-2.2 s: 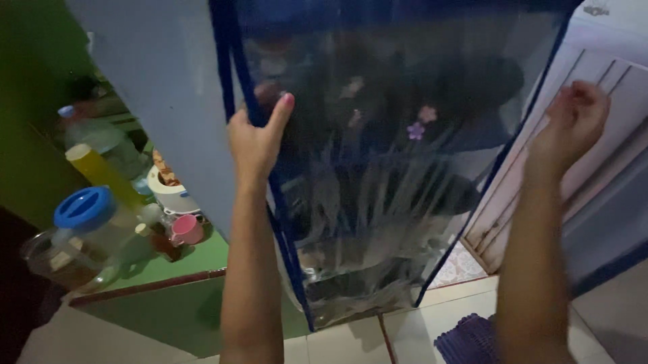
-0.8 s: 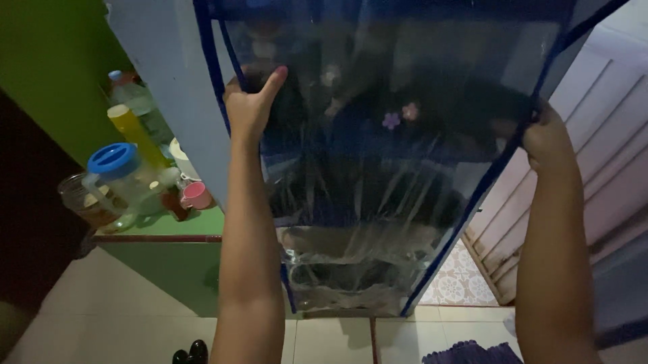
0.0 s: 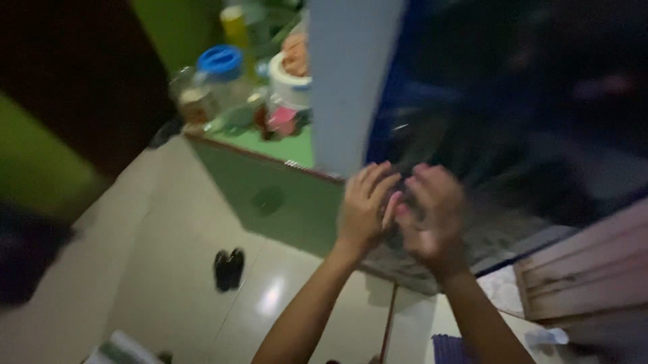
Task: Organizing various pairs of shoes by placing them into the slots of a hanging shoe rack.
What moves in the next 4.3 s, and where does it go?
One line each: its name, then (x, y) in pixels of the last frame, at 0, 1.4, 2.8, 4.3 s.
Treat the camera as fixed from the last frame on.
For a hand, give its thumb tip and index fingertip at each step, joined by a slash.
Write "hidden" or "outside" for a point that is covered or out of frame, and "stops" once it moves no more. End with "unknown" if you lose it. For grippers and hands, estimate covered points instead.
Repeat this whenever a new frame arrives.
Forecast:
black loafer with gold buckle: (236, 268) (236, 268) (232, 259) (496, 345)
black loafer with gold buckle: (222, 271) (222, 271) (217, 265) (448, 286)
left hand: (399, 197)/(394, 176) (237, 285)/(232, 278) (225, 284)/(227, 275) (444, 327)/(434, 330)
right hand: (402, 208)/(410, 183) (245, 283)/(243, 268) (242, 283)/(257, 254) outside

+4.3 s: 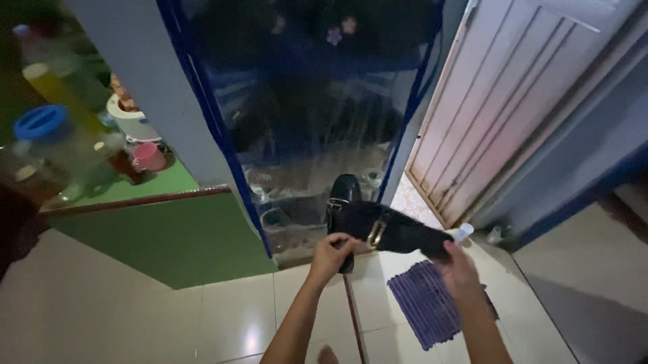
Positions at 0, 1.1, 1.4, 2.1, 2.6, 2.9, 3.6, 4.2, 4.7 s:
black loafer with gold buckle: (395, 231) (422, 153) (410, 154) (407, 158) (410, 155) (414, 150) (420, 145) (389, 155) (362, 160)
black loafer with gold buckle: (343, 207) (389, 218) (388, 213) (409, 206) (415, 207) (395, 198) (380, 189) (400, 197) (402, 196)
blue hanging shoe rack with clear cover: (309, 96) (309, 96) (309, 96) (309, 96) (309, 96) (327, 126) (316, 133) stops
left hand: (352, 238)/(349, 245) (364, 248)/(357, 217) (367, 244)/(360, 214) (389, 237)/(383, 207) (393, 225)/(401, 199) (380, 191)/(381, 184) (376, 182)/(378, 172) (392, 191)/(393, 179) (394, 187)/(393, 183)
right hand: (446, 243)/(437, 238) (454, 159)/(444, 154) (438, 155)/(426, 146) (428, 167)/(425, 146) (432, 160)/(427, 140) (441, 154)/(435, 135) (450, 149)/(444, 133) (415, 157)/(411, 142) (399, 151)/(397, 146)

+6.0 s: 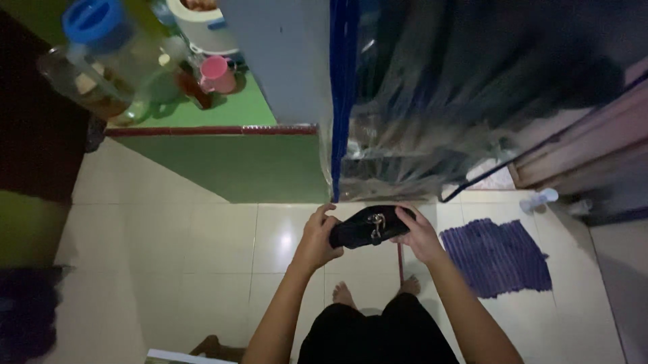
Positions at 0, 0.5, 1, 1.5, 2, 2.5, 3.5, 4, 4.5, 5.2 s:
black loafer with gold buckle: (371, 226) (359, 193) (294, 198) (311, 207) (298, 176) (309, 152) (314, 131) (314, 144) (312, 130) (314, 128)
blue hanging shoe rack with clear cover: (461, 56) (461, 56) (461, 56) (461, 56) (458, 64) (463, 61) (467, 71) (470, 67) (469, 68) (464, 63)
left hand: (341, 250)/(341, 226) (340, 229)/(319, 213) (321, 219)/(312, 213) (270, 222)/(271, 215) (265, 209)/(254, 200) (278, 176)/(260, 164) (292, 133)/(278, 120) (289, 146)/(279, 139) (276, 130)/(278, 133) (282, 126)/(283, 126)
right hand: (401, 209)/(395, 206) (415, 187)/(410, 183) (349, 213)/(342, 211) (350, 172)/(349, 168) (353, 136)/(363, 142) (353, 139)/(363, 145) (355, 146)/(365, 151) stops

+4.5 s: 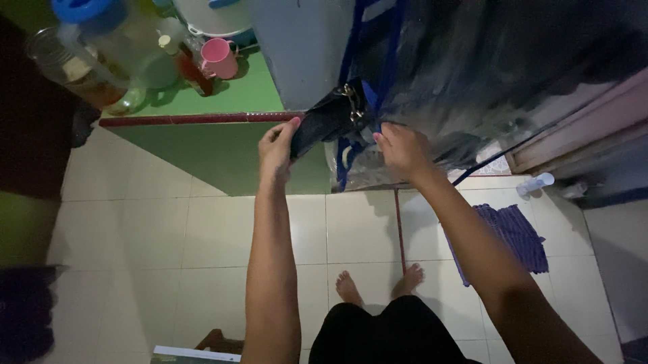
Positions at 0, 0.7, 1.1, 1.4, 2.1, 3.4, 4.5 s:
black loafer with gold buckle: (329, 118) (332, 116) (337, 128) (336, 125) (358, 124) (372, 110) hidden
blue hanging shoe rack with clear cover: (486, 51) (482, 44) (483, 46) (473, 55) (474, 69) (477, 62) outside
left hand: (293, 119)/(293, 123) (300, 114)/(298, 116) (319, 130)/(302, 118) (319, 124)/(307, 116) (346, 107)/(334, 111) (358, 111)/(346, 114) (382, 70)/(338, 56)
right hand: (374, 134)/(385, 138) (375, 133)/(385, 139) (375, 133)/(384, 136) (373, 135)/(382, 139) (372, 133)/(381, 138) (365, 131)/(364, 120) (621, 14)/outside

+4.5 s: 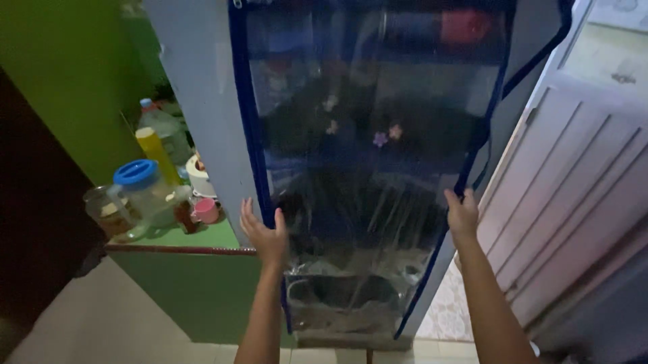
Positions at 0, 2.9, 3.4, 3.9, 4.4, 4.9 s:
blue hanging shoe rack with clear cover: (364, 167) (355, 145) (363, 175) (355, 197) (358, 197) (351, 204)
left hand: (278, 210)/(249, 199) outside (277, 160)/(237, 143) (279, 272)/(253, 258) (274, 284)/(254, 269) (284, 255)/(260, 229)
right hand: (446, 190)/(454, 183) outside (516, 165)/(544, 152) (474, 199)/(471, 177) (463, 237)/(460, 219) (463, 227)/(460, 216)

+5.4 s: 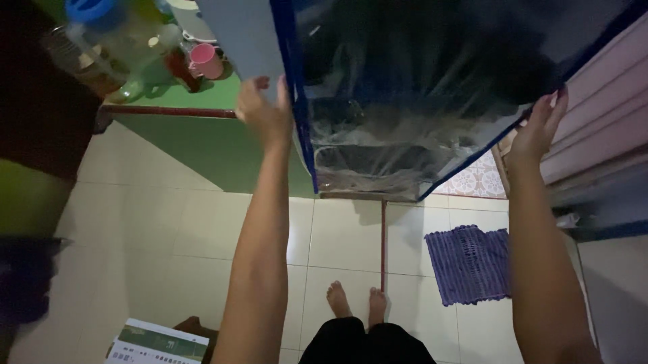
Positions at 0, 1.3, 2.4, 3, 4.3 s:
blue hanging shoe rack with clear cover: (415, 56) (384, 60) (464, 20) stops
left hand: (279, 79)/(261, 78) (307, 141)/(296, 135) (371, 192)/(395, 182) (382, 224)/(359, 193) (376, 233)/(345, 180)
right hand: (548, 99)/(559, 86) (487, 127)/(525, 117) (407, 209)/(411, 186) (431, 207)/(447, 182) (441, 209)/(507, 170)

